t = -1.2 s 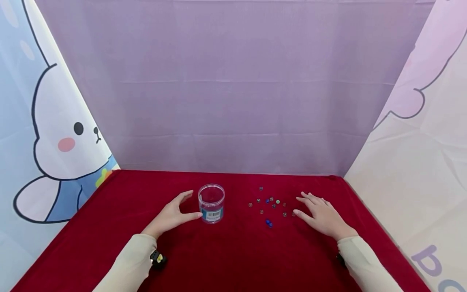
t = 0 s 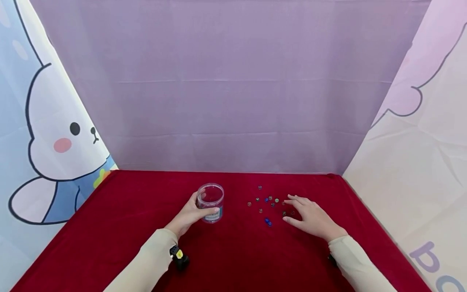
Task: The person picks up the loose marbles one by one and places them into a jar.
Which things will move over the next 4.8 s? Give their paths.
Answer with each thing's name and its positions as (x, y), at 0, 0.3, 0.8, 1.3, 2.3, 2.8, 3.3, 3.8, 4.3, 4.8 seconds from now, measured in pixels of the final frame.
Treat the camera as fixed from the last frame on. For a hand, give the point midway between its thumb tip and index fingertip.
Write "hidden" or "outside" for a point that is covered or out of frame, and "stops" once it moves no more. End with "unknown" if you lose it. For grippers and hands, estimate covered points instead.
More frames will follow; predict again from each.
blue glass marble: (269, 224) (269, 224) (269, 224) (269, 224) (269, 224) (269, 224) (269, 223) (265, 218) (259, 211) (251, 206)
right hand: (284, 211) (281, 214) (276, 219) (272, 224) (267, 227) (268, 227) (267, 226) (263, 222) (258, 215) (250, 209)

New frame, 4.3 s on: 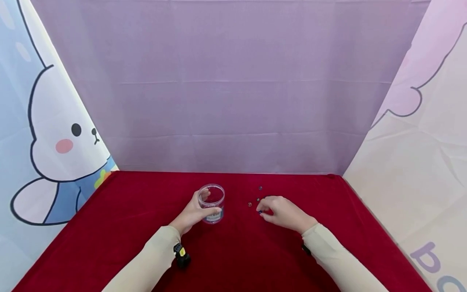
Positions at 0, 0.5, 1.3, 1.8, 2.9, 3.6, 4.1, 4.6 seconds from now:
blue glass marble: (260, 212) (252, 206) (238, 197) (230, 192) (220, 192) hidden hidden hidden
right hand: (259, 215) (251, 210) (236, 200) (228, 195) (218, 195) (217, 194) (222, 196) (230, 199)

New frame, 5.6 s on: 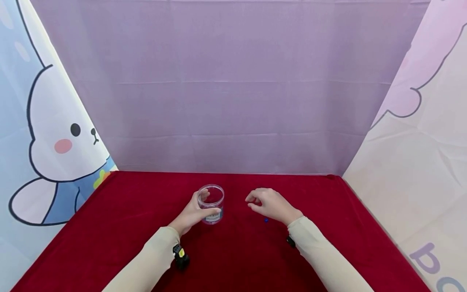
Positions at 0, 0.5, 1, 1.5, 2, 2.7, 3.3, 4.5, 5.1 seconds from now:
blue glass marble: (266, 221) (266, 221) (266, 221) (266, 221) (266, 221) (266, 220) (262, 217) (246, 205) (238, 201)
right hand: (246, 206) (255, 209) (262, 215) (263, 218) (264, 222) (264, 222) (260, 219) (245, 208) (236, 205)

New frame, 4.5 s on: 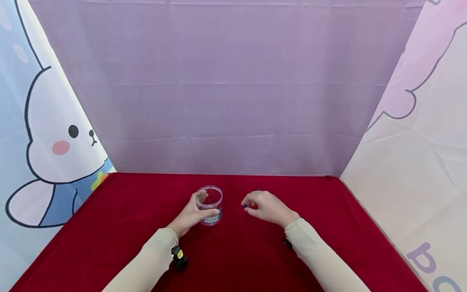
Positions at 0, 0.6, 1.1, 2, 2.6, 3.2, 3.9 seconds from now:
blue glass marble: (244, 206) (237, 202) (229, 200) (219, 194) hidden hidden hidden
right hand: (243, 209) (234, 206) (227, 203) (217, 197) (215, 195) (221, 196) (233, 199)

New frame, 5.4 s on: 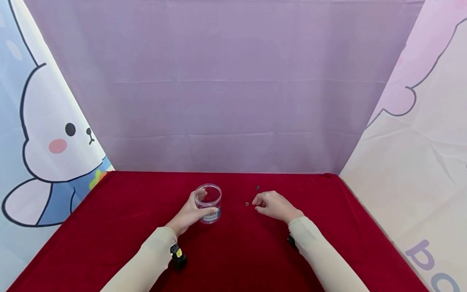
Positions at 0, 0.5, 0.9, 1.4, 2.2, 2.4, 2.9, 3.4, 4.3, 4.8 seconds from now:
clear greenish glass marble: hidden (258, 210) (258, 210) (257, 210) (252, 204) (249, 203) (246, 198) (243, 196) (233, 191) (226, 190)
right hand: (253, 208) (255, 210) (254, 212) (255, 212) (249, 206) (248, 205) (245, 202) (241, 199) (230, 194) (224, 192)

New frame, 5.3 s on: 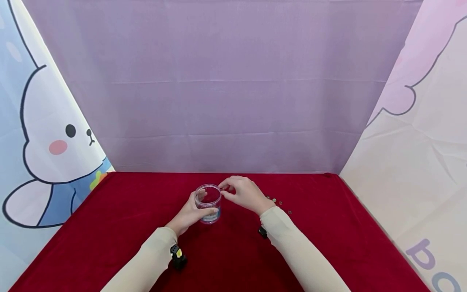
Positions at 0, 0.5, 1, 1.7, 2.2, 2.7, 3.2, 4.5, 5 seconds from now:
right hand: (218, 192) (215, 192) (212, 193) (215, 194) (221, 194) (229, 196) (235, 199) (242, 203) (242, 205)

